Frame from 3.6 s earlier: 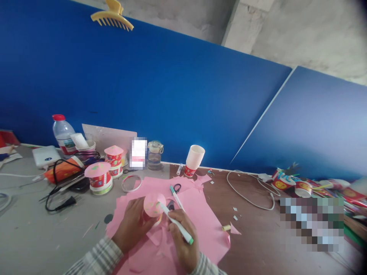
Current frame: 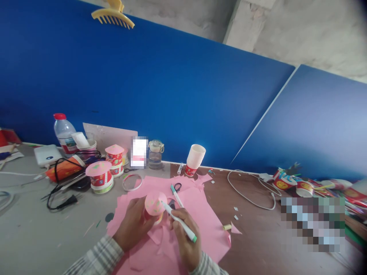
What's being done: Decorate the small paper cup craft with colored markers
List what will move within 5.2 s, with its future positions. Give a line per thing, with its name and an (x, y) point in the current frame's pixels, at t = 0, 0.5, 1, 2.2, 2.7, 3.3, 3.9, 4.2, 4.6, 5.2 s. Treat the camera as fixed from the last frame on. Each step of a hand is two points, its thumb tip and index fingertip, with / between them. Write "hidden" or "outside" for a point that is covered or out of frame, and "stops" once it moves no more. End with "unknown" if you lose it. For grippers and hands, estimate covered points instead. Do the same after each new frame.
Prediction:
left hand: (158, 215)/(156, 201) (158, 215)/(156, 201) (158, 215)/(156, 201) (154, 214)/(152, 194) (152, 214)/(152, 196) (154, 213)/(152, 196) (158, 217)/(154, 203) stops

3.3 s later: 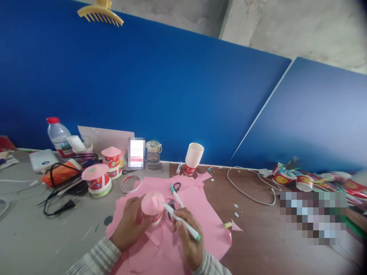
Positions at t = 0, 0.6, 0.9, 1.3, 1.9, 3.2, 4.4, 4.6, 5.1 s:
white marker with green end: (182, 222) (176, 224) (174, 223) (173, 222) (173, 221) (176, 222) (172, 222) stops
left hand: (153, 215)/(151, 197) (157, 218)/(153, 205) stops
right hand: (179, 220)/(173, 216) (172, 224)/(167, 219) (170, 223)/(165, 218) (168, 222)/(164, 216) (168, 222)/(164, 217) (173, 224)/(168, 218) (169, 223)/(164, 217) stops

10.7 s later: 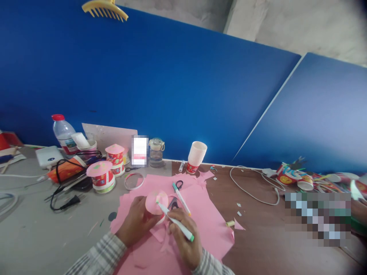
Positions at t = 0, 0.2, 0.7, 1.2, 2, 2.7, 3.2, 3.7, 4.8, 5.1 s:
white marker with green end: (175, 222) (176, 222) (179, 220) (175, 220) (176, 219) (178, 220) (177, 220) (180, 224) (174, 233) (174, 231)
right hand: (172, 224)/(166, 219) (173, 223)/(167, 218) (175, 221)/(170, 215) (171, 222)/(167, 216) (173, 220)/(167, 214) (175, 220)/(169, 216) (174, 220)/(169, 215) (177, 223)/(171, 219) (169, 233)/(163, 229) (169, 232)/(163, 227)

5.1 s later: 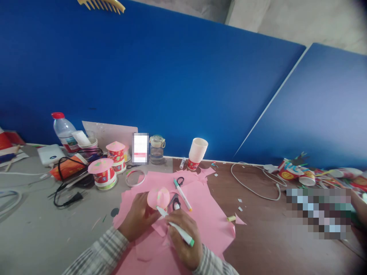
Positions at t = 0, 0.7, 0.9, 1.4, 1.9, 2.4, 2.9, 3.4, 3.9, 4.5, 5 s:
right hand: (170, 227)/(164, 222) (174, 223)/(169, 219) (173, 224)/(167, 220) (172, 224)/(166, 219) (170, 225)/(165, 220) (170, 225)/(165, 220) (170, 226)/(164, 221) (172, 226)/(166, 222) (174, 224)/(168, 221) (175, 222)/(169, 220) (176, 222)/(170, 220)

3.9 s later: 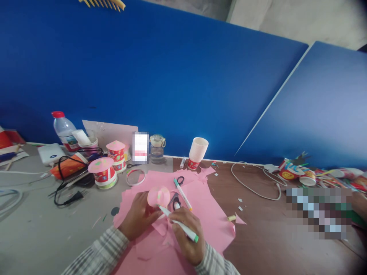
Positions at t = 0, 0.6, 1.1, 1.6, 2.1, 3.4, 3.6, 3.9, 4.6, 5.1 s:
white marker with green end: (179, 224) (180, 222) (181, 223) (182, 221) (180, 221) (183, 220) (188, 216) (184, 220) stops
right hand: (174, 223)/(168, 220) (175, 221)/(169, 219) (176, 221)/(170, 219) (178, 220)/(171, 218) (176, 219)/(169, 216) (180, 217)/(173, 217) (185, 213)/(179, 212) (181, 217)/(174, 215) stops

